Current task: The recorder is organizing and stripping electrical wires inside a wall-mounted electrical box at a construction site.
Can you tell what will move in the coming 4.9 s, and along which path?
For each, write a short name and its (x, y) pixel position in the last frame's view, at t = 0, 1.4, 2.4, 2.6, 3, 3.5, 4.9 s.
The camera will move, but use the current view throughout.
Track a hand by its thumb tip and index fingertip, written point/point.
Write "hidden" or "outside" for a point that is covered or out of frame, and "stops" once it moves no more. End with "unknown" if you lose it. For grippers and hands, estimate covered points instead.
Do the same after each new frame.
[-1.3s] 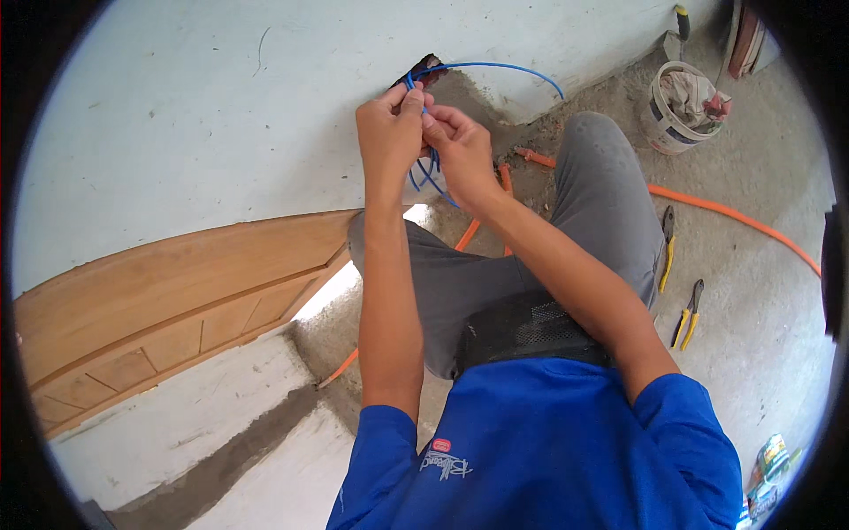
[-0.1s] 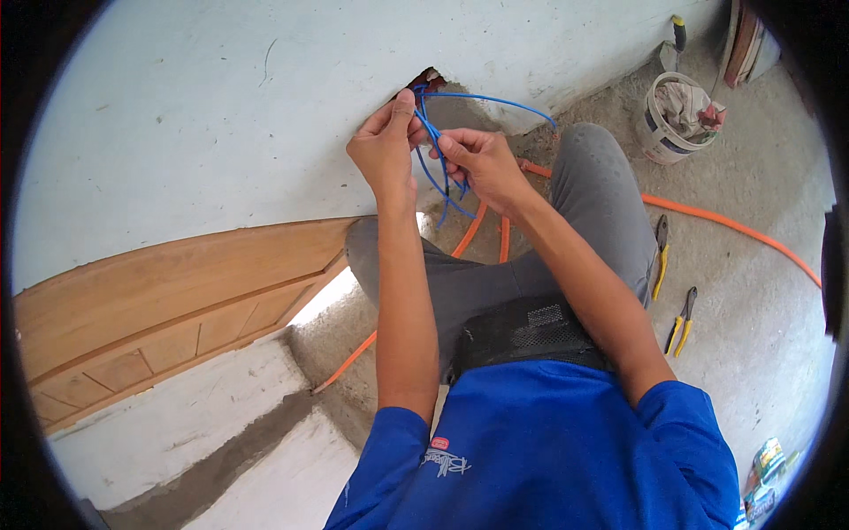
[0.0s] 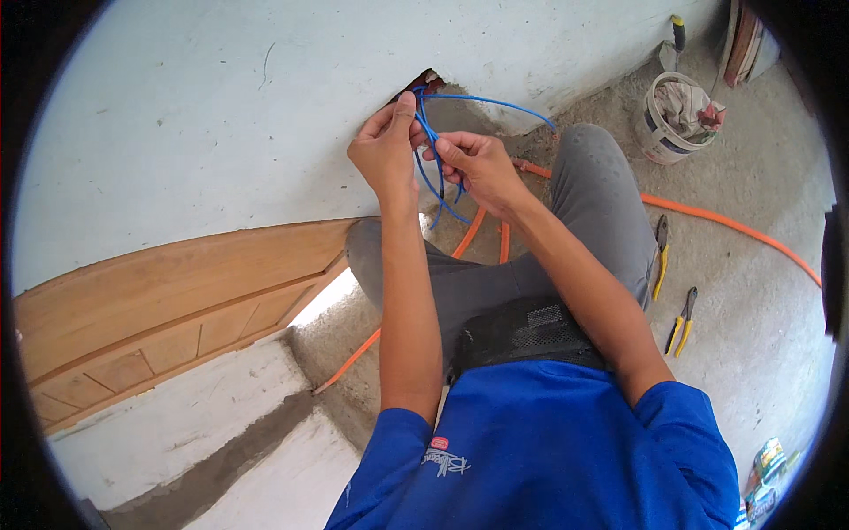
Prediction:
bunch of blue electrical wires: (430, 135) (406, 109) (409, 113) (408, 116) (406, 123) (421, 129) (404, 155)
left hand: (405, 97)/(408, 107) (369, 169)/(367, 166) (408, 123)/(398, 92) (414, 124)/(399, 95) (421, 161)/(409, 147) (408, 114)/(422, 114) (408, 133)/(401, 112)
right hand: (436, 140)/(427, 145) (389, 141)/(402, 147) (407, 164)/(413, 153) (397, 167)/(404, 154) (422, 148)/(432, 147) (458, 137)/(474, 144) (451, 90)/(431, 82)

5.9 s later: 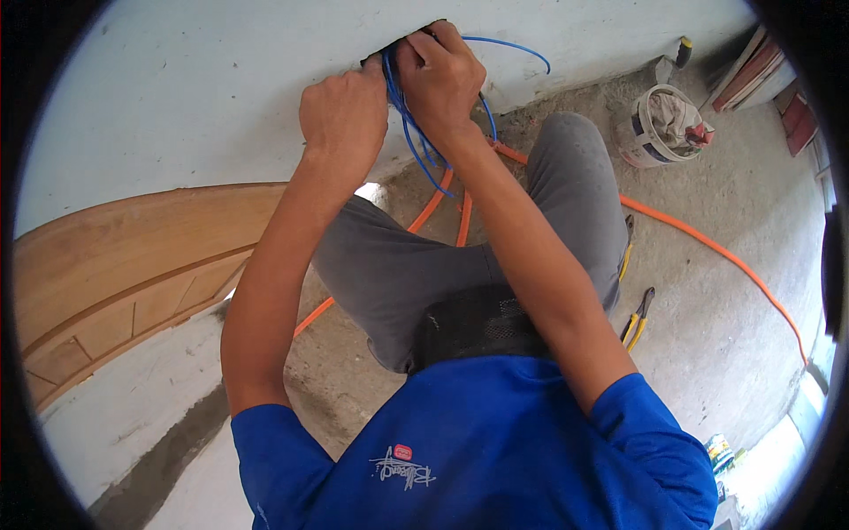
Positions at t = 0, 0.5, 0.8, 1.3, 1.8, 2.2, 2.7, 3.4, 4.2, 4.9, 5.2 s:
bunch of blue electrical wires: (399, 103) (399, 103) (399, 103) (399, 103) (395, 82) (394, 87) (419, 80) (456, 52) (439, 78) (461, 73) (410, 86)
left hand: (360, 97)/(364, 70) (361, 101)/(361, 80) (359, 98)/(360, 81) (385, 132)/(380, 103) (362, 135)/(377, 130) (378, 128)/(387, 125) (395, 125)/(398, 122) (417, 114)/(418, 112) (415, 119)/(423, 131) (418, 125)/(427, 124) (368, 120)/(377, 116)
right hand: (408, 44)/(406, 38) (401, 40)/(399, 41) (404, 40)/(400, 43) (408, 40)/(410, 41) (390, 124)/(395, 131) (389, 120)/(388, 124) (431, 114)/(444, 128) (487, 79)/(492, 76) (464, 115)/(462, 113) (410, 90)/(428, 85) (417, 157)/(426, 119)

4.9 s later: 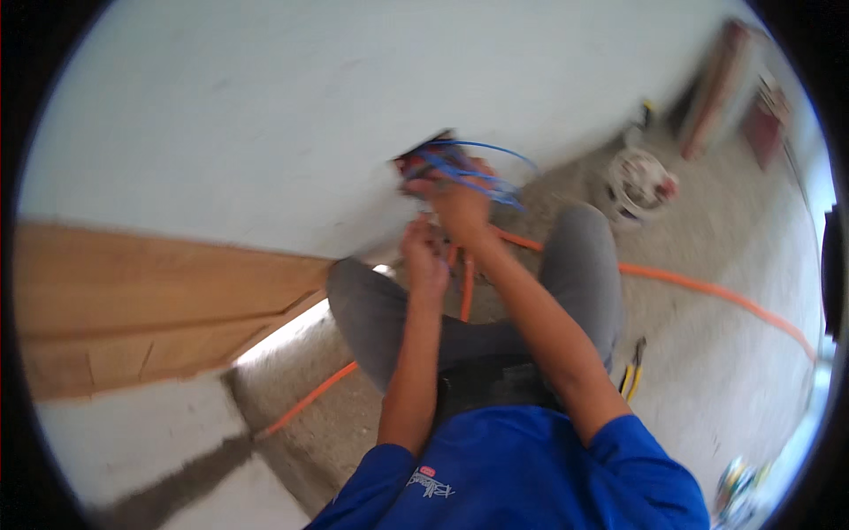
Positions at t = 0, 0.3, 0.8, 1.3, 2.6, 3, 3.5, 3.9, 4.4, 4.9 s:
bunch of blue electrical wires: (458, 172) (412, 184) (373, 195) (421, 200) (450, 160) stops
yellow utility knife: hidden (623, 386) (610, 390) (602, 392) (416, 222) (421, 221) (422, 217) stops
left hand: (424, 216)/(431, 215) (381, 212)/(388, 208) (375, 214)/(378, 215) (407, 223)/(408, 225) (424, 216)/(426, 217) (424, 214)/(434, 220) (430, 213)/(435, 222) (452, 209)/(438, 227) (451, 208)/(433, 234) (451, 207)/(429, 238)
right hand: (418, 187)/(432, 182) (426, 243)/(432, 212) (608, 349)/(607, 350) (600, 390)/(609, 389) (442, 218)/(454, 209) (445, 216)/(460, 210) (448, 212)/(455, 203) (457, 203)/(446, 185) stops

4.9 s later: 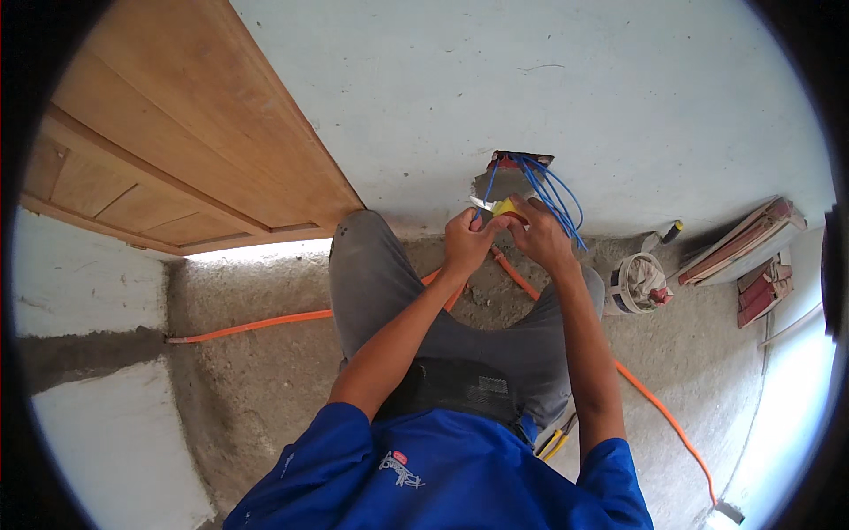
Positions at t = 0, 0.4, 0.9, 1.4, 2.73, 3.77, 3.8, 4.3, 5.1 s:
bunch of blue electrical wires: (529, 178) (530, 178) (524, 179) (520, 180) (518, 180) (517, 181) (517, 182) (515, 182) (508, 173)
left hand: (508, 217)/(471, 232) (516, 224)/(482, 235) (514, 221)/(481, 233) (508, 221)/(474, 232) (509, 229)/(472, 236) (511, 227)/(475, 235) (510, 227)/(475, 235) (502, 227)/(469, 234) (469, 211)/(475, 207)
right hand: (512, 219)/(514, 197) (516, 218)/(513, 196) (512, 220)/(517, 196) (505, 220)/(513, 197) (502, 225)/(501, 207) (508, 226)/(509, 202) (508, 225)/(510, 201) (498, 225)/(511, 210) (486, 201)/(483, 208)

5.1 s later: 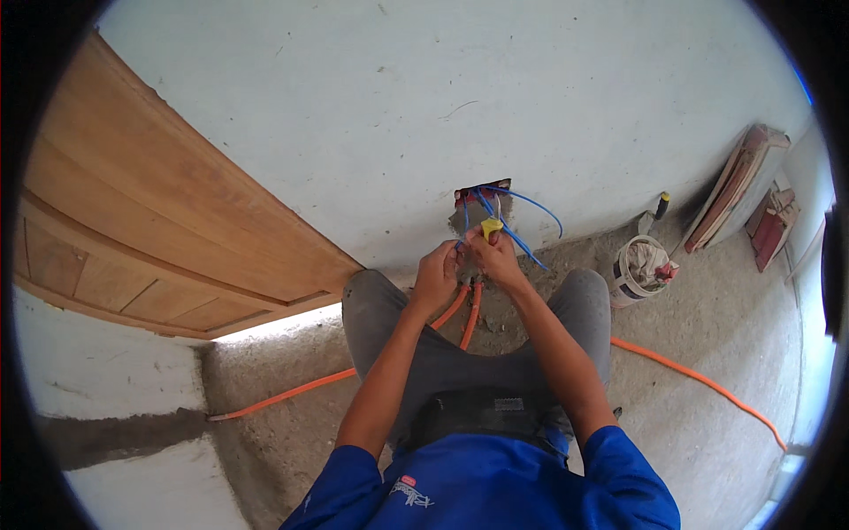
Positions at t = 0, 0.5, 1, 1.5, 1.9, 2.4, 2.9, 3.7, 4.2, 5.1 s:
yellow utility knife: (491, 227) (473, 244) (467, 237) (470, 240) (474, 233) (464, 236) (482, 259) (452, 242) (450, 239) (443, 236)
left hand: (454, 249)/(460, 244) (449, 249)/(457, 250) (470, 247)/(455, 257) (478, 248)/(453, 264) (474, 244)/(454, 263) (443, 244)/(451, 250) (440, 242)/(445, 255) (458, 244)/(443, 256) (427, 239)/(430, 238) (456, 244)/(430, 252)
right hand: (467, 236)/(466, 243) (473, 257)/(480, 237) (471, 249)/(477, 227) (478, 250)/(484, 229) (478, 246)/(487, 227) (459, 240)/(461, 225) (471, 265)/(479, 256) (448, 254)/(450, 251) (450, 248)/(447, 251) (438, 249)/(427, 231)

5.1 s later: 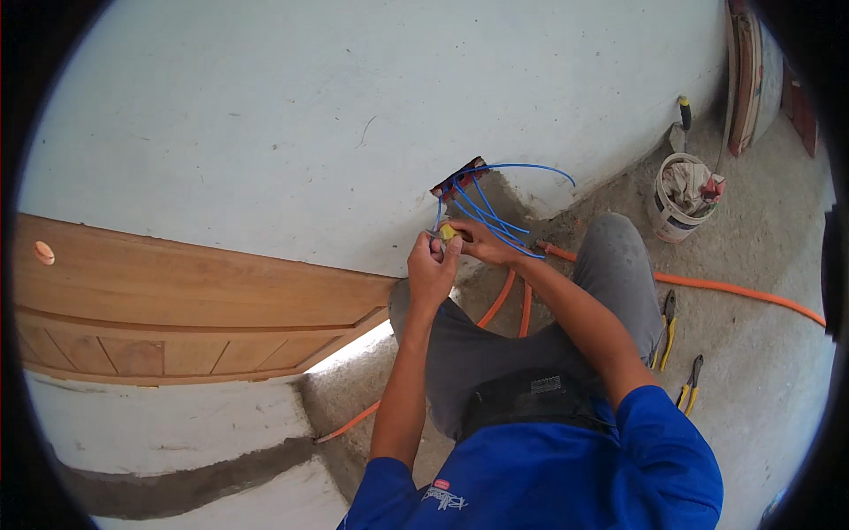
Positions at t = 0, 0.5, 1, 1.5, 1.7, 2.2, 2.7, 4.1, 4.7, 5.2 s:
yellow utility knife: (448, 232) (449, 229) (456, 223) (471, 224) (469, 229) (495, 264) (464, 241) (472, 225) (475, 222) (464, 222)
left hand: (459, 237)/(438, 253) (458, 235)/(439, 255) (460, 231)/(444, 255) (441, 242)/(449, 258) (445, 242)/(457, 249) (447, 240)/(458, 247) (459, 239)/(472, 245) (479, 225)/(495, 256) (483, 224)/(496, 255) (486, 221)/(502, 252)
right hand: (446, 247)/(434, 232) (450, 241)/(440, 227) (457, 233)/(454, 215) (456, 232)/(461, 225) (451, 230)/(456, 229) (477, 275)/(490, 279) (472, 253)/(477, 251) (474, 221)/(489, 215) (481, 218)/(494, 213) (478, 226)/(475, 211)

